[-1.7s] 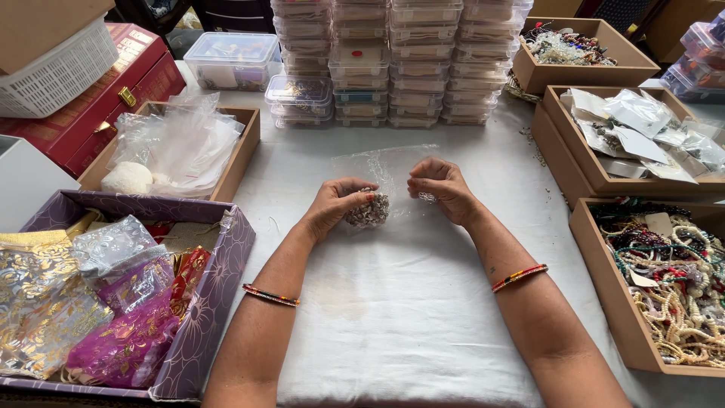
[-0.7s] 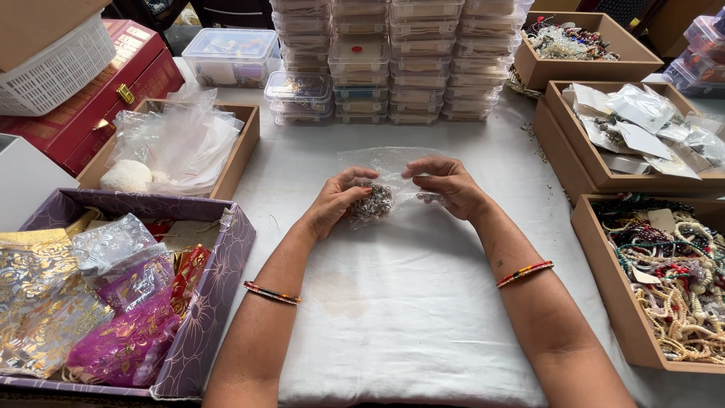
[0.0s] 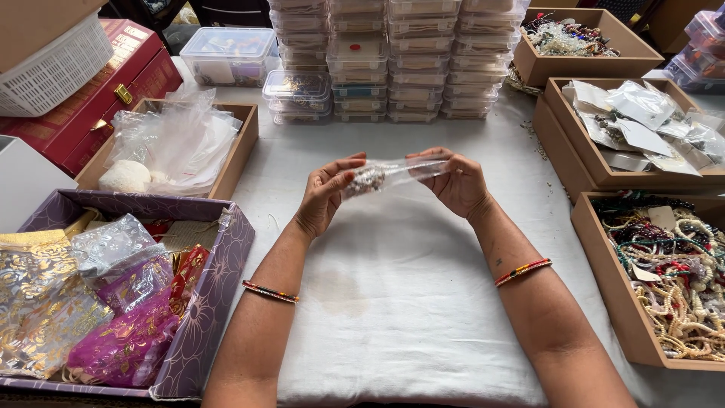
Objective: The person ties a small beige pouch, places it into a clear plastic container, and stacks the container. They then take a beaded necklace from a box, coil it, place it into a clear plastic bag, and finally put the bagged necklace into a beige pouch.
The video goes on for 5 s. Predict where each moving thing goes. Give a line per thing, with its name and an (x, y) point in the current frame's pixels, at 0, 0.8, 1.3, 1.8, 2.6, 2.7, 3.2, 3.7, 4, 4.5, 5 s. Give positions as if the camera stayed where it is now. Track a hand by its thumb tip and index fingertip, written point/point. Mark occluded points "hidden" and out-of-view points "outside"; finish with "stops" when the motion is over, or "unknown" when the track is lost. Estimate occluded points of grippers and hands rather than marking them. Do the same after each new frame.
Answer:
beaded necklace in clear plastic bag: (374, 179) (389, 179) (392, 188) (405, 190) (387, 180) (387, 179) (368, 176) (371, 182) (376, 186) (377, 195) (377, 195)
round white stone: (125, 177) (125, 177) (125, 177) (125, 177) (125, 177) (125, 177) (125, 177) (125, 177) (125, 177) (125, 177) (151, 183)
left hand: (353, 179)/(362, 165) (383, 193)/(381, 187) (389, 202)/(388, 183) (399, 217)/(403, 192) (383, 187)/(378, 167) (383, 185)/(376, 166) (366, 176)/(354, 162) (367, 184)/(347, 170) (372, 188)/(356, 176) (239, 130)/(226, 117) (144, 180)/(132, 166)
right hand: (443, 155)/(421, 154) (412, 160)/(428, 132) (402, 166)/(400, 157) (404, 162)/(407, 155) (413, 158)/(387, 171) (418, 155)/(381, 173) (384, 182)/(378, 177) (385, 190)/(380, 185) stops

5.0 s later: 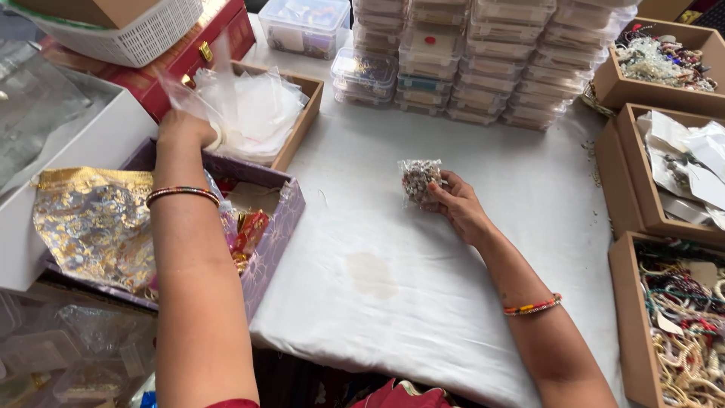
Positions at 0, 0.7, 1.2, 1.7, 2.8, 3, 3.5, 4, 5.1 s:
bunch of empty clear plastic bags: (240, 111) (256, 110) (221, 104) (257, 111) (247, 124) stops
round white stone: (212, 135) hidden hidden hidden (233, 93) stops
small clear plastic container: hidden hidden hidden hidden hidden hidden outside outside (246, 243)
left hand: (205, 127)/(196, 111) (228, 101)/(230, 82) (284, 107)/(294, 103) (245, 97)/(257, 78) (138, 296)/(114, 259) (165, 361)/(129, 328) (117, 407)/(96, 369) (70, 359)/(81, 343) (233, 261)/(211, 203)

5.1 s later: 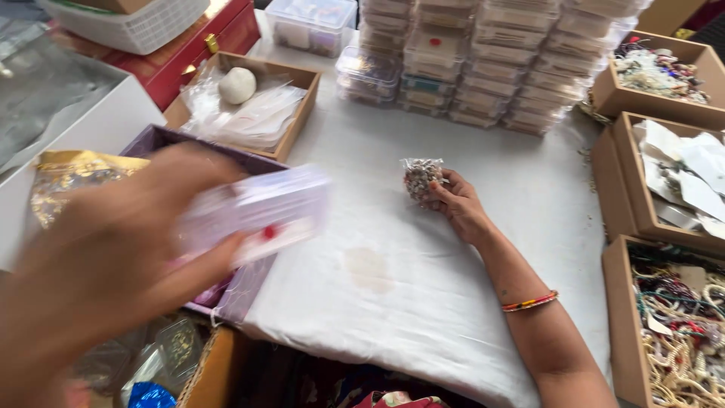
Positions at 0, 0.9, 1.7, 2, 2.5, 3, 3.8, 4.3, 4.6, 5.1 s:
beaded necklace in clear plastic bag: (423, 180) (466, 154) (453, 160) (451, 165) (449, 163) (447, 163) (449, 163) (449, 163) (447, 165) (454, 160)
small clear plastic container: (261, 215) (438, 167) (140, 117) hidden hidden hidden hidden hidden hidden hidden
magenta and gold organza pouch: (210, 292) (210, 292) (210, 292) (210, 292) (210, 292) (210, 292) (210, 292) (136, 176) (237, 141) (400, 193)
left hand: (242, 237)/(223, 181) (416, 189)/(419, 154) (161, 153)/(104, 132) (143, 178)/(101, 136) (253, 192)/(245, 174) (232, 173)/(230, 160) (227, 233)/(220, 215) (134, 119)/(132, 122) (259, 91)/(255, 96) (403, 124)/(395, 101)
right hand: (433, 181)/(428, 170) (469, 160)/(474, 152) (457, 161)/(459, 154) (455, 163)/(456, 157) (454, 164)/(456, 156) (453, 164)/(454, 155) (454, 164)/(455, 156) (453, 165)/(455, 157) (451, 165)/(453, 156) (458, 163)/(463, 154)

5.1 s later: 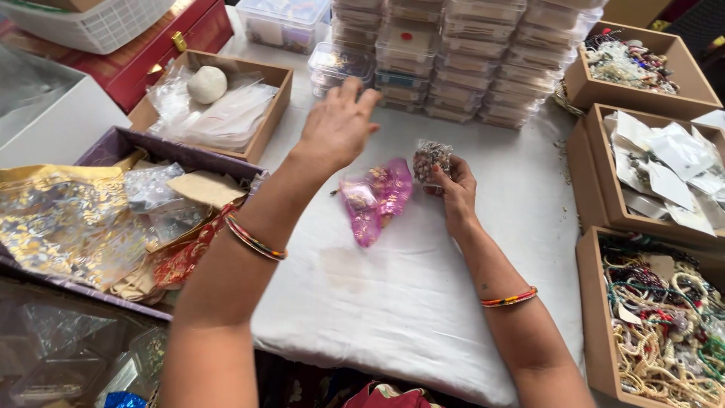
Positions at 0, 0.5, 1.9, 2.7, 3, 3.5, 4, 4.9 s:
magenta and gold organza pouch: (376, 198) (383, 198) (148, 193) stops
red and gold pouch: (195, 252) (195, 252) (207, 236) (18, 144) (106, 181) stops
beige jute drawstring pouch: (138, 283) (138, 283) (138, 283) (138, 283) (138, 283) (142, 269) (320, 43) (384, 139)
left hand: (376, 128)/(366, 105) (362, 176)/(359, 166) (191, 268)/(189, 244) (117, 170)/(121, 147) (193, 238)/(173, 215) (154, 259)/(147, 252) (339, 95)/(326, 79) (394, 164)/(397, 162)
right hand: (435, 165)/(440, 155) (443, 161)/(450, 153) (432, 163)/(440, 154) (432, 165)/(439, 157) (431, 166)/(439, 157) (431, 166)/(439, 157) (432, 165)/(441, 156) (424, 176)/(432, 153)

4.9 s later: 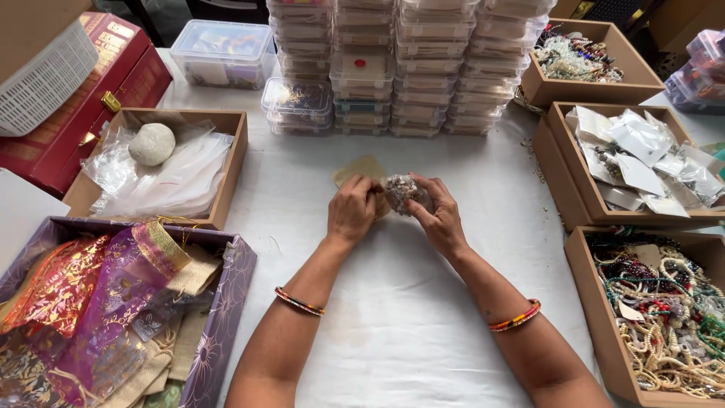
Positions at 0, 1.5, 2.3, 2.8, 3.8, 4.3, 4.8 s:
beaded necklace in clear plastic bag: (403, 194) (412, 204) (419, 196) (409, 195) (420, 194) (410, 196) (413, 194)
beige jute drawstring pouch: (362, 178) (368, 152) (371, 168) (368, 165) (395, 138) (409, 140) (397, 162)
left hand: (373, 192)/(376, 189) (401, 201)/(410, 190) (393, 207)/(392, 198) (389, 191)/(390, 183) (404, 197)/(402, 184) (388, 189)/(388, 175) (393, 202)/(390, 185)
right hand: (406, 201)/(409, 175) (406, 199)/(410, 182) (413, 193)/(428, 184) (404, 203)/(413, 188) (415, 193)/(424, 184) (422, 191)/(429, 182) (422, 188)/(432, 185)

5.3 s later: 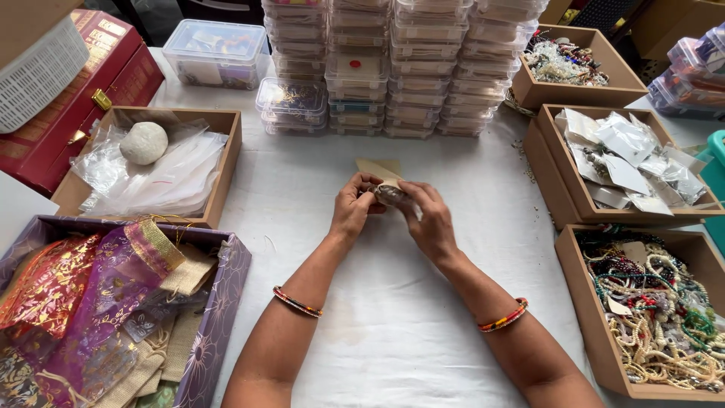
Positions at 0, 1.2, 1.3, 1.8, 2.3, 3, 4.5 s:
beige jute drawstring pouch: (381, 176) (398, 181) (398, 183) (399, 180) (387, 177) (390, 182) (393, 200)
left hand: (371, 194)/(380, 182) (382, 214)/(378, 178) (382, 214)/(378, 178) (381, 206)/(381, 193) (381, 204)/(376, 199) (386, 215)/(380, 212) (385, 190)/(388, 183)
right hand: (395, 209)/(398, 181) (402, 209)/(398, 195) (401, 212)/(400, 194) (398, 212)/(399, 196) (401, 202)/(401, 186) (400, 192)/(400, 167) (404, 192)/(401, 181)

